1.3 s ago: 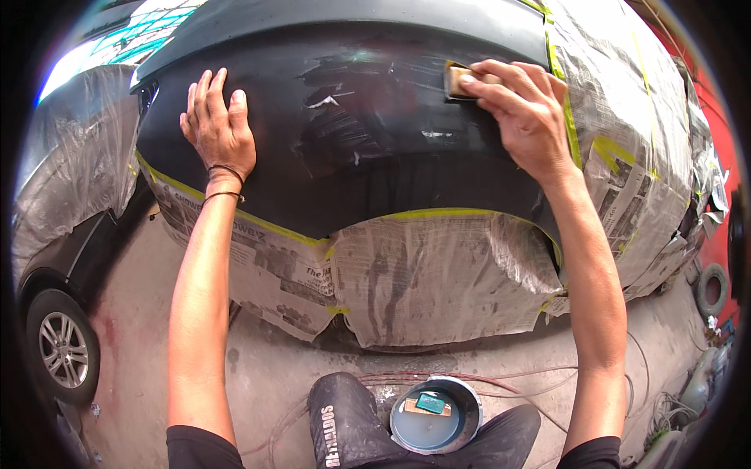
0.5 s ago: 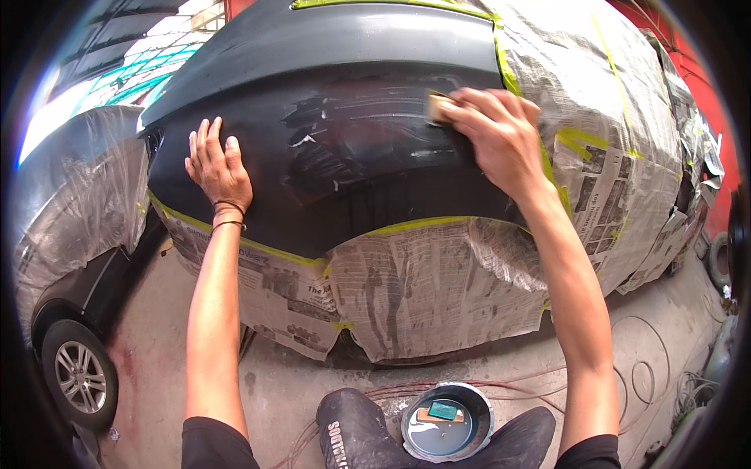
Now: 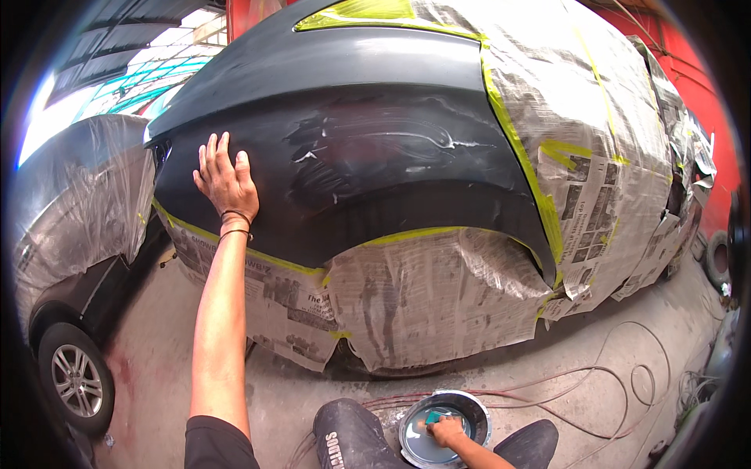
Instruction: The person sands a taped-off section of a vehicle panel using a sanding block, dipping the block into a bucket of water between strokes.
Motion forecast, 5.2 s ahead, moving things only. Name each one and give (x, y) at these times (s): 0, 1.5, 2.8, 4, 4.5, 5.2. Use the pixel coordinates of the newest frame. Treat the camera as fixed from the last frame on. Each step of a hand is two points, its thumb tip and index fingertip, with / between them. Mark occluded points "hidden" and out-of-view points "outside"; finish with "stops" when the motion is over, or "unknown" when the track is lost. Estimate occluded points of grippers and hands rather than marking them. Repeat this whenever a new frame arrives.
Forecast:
wooden sanding block wrapped in sandpaper: (435, 427) (387, 132) (384, 129) (354, 137) (390, 134) (373, 150)
right hand: (433, 433)/(431, 428) (376, 149)/(384, 126) (365, 144)/(379, 122) (347, 148)/(359, 127) (376, 150)/(390, 127) (364, 164)/(372, 138)

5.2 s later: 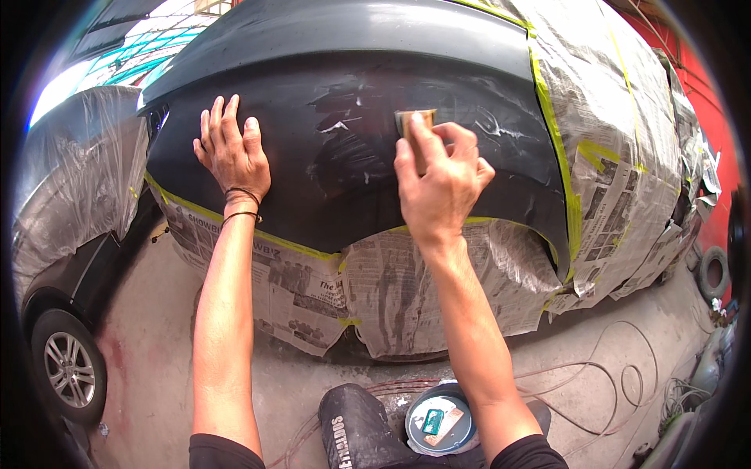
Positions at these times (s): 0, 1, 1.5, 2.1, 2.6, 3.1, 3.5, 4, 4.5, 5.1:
wooden sanding block wrapped in sandpaper: (417, 127) (360, 109) (425, 103) (402, 110) (440, 111) (429, 122) (428, 104) (407, 105) (485, 326) (453, 406)
right hand: (405, 141)/(417, 114) (361, 124)/(370, 100) (404, 118)/(419, 96) (394, 123)/(413, 99) (416, 121)/(436, 101) (415, 132)/(431, 107) (412, 124)/(427, 101) (409, 121)/(426, 95) (475, 339)/(485, 321) (443, 412)/(443, 403)

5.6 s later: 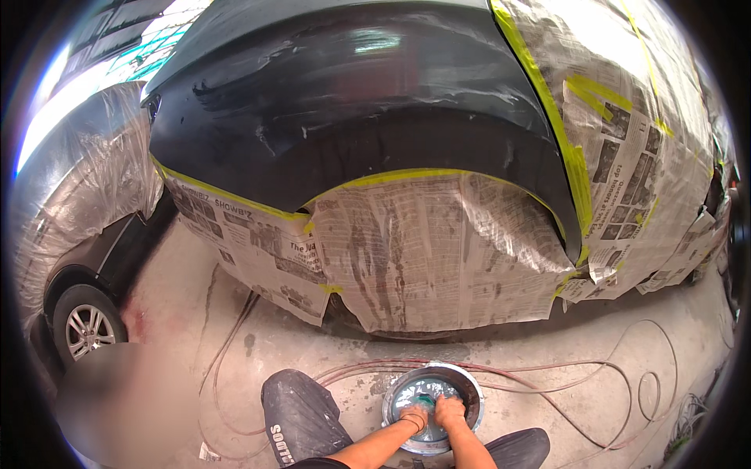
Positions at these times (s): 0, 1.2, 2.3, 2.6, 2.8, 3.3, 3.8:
wooden sanding block wrapped in sandpaper: (429, 409) (401, 92) (427, 48) (440, 47) (436, 50) (453, 44) (518, 99)
left hand: (423, 415)/(419, 412) (374, 106)/(397, 84) (406, 58)/(432, 44) (418, 54)/(444, 42) (420, 53)/(446, 42) (440, 54)/(462, 40) (503, 105)/(520, 92)
right hand: (437, 407)/(442, 400) (449, 361)/(455, 365) stops

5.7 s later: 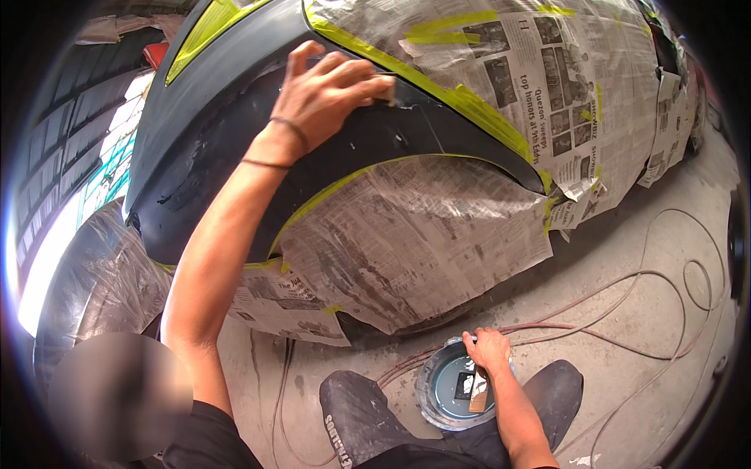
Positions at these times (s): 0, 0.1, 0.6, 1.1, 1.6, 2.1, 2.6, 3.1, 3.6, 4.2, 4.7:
wooden sanding block wrapped in sandpaper: (381, 90) (355, 99) (397, 104) (392, 95) (375, 81) (304, 77) (420, 298) (440, 335) (448, 335) (444, 331) (440, 337)
left hand: (365, 98)/(387, 86) (349, 105)/(370, 93) (376, 108)/(406, 99) (383, 112)/(382, 92) (378, 95)/(367, 78) (336, 84)/(321, 72) (429, 305)/(421, 287) (441, 344)/(436, 329) stops
right hand: (465, 334)/(477, 336) (464, 335)/(476, 337) (461, 336)/(474, 338) (461, 335)/(474, 337) (463, 334)/(475, 336) (462, 335)/(474, 335) (470, 441)/(478, 426) outside/(498, 459) outside/(532, 467) outside/(458, 456) outside/(393, 467)

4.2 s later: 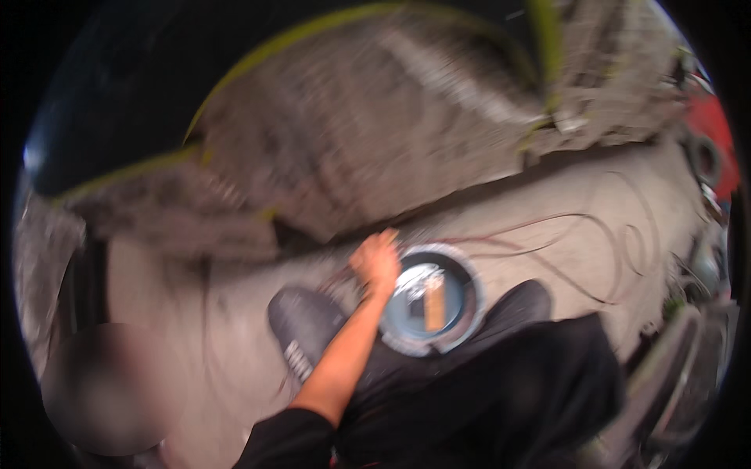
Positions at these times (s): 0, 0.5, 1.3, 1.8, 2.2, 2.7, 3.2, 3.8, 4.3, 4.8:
wooden sanding block wrapped in sandpaper: (388, 238) (384, 245) (378, 238) (372, 243) (195, 38) outside outside outside outside (399, 260)
left hand: (389, 249)/(387, 234) (388, 252)/(382, 237) (383, 248)/(379, 233) (379, 249)/(373, 232) (189, 84)/(194, 29) outside outside outside outside (380, 241)/(396, 201)
right hand: (479, 408)/(462, 394) (464, 462)/(443, 442) outside/(398, 467) (435, 431)/(406, 419) (422, 257)/(423, 242) (410, 260)/(416, 240) (407, 264)/(413, 241) (416, 263)/(418, 239) (418, 254)/(421, 232) (425, 257)/(383, 244)

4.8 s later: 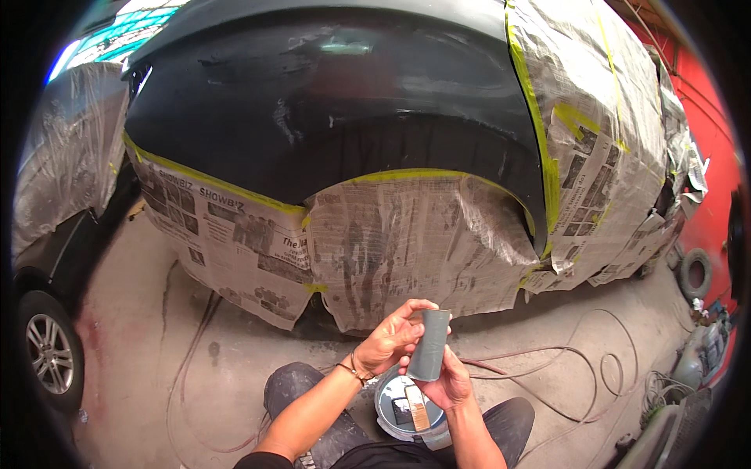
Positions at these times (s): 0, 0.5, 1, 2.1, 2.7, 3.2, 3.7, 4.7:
wooden sanding block wrapped in sandpaper: (429, 345) (498, 134) (420, 105) (496, 100) (494, 112) (459, 104) (435, 108) (385, 94)
left hand: (424, 326)/(438, 304) (420, 369)/(406, 351) (410, 370)/(404, 356) (406, 373)/(399, 356) (406, 373)/(399, 356) (411, 374)/(402, 356) (369, 338)/(374, 307) outside/(232, 401)
right hand: (450, 346)/(418, 333) (482, 150)/(506, 133) (405, 134)/(416, 106) (485, 109)/(501, 98) (468, 117)/(486, 109) (442, 114)/(458, 95) (421, 129)/(423, 99) (399, 117)/(380, 97)

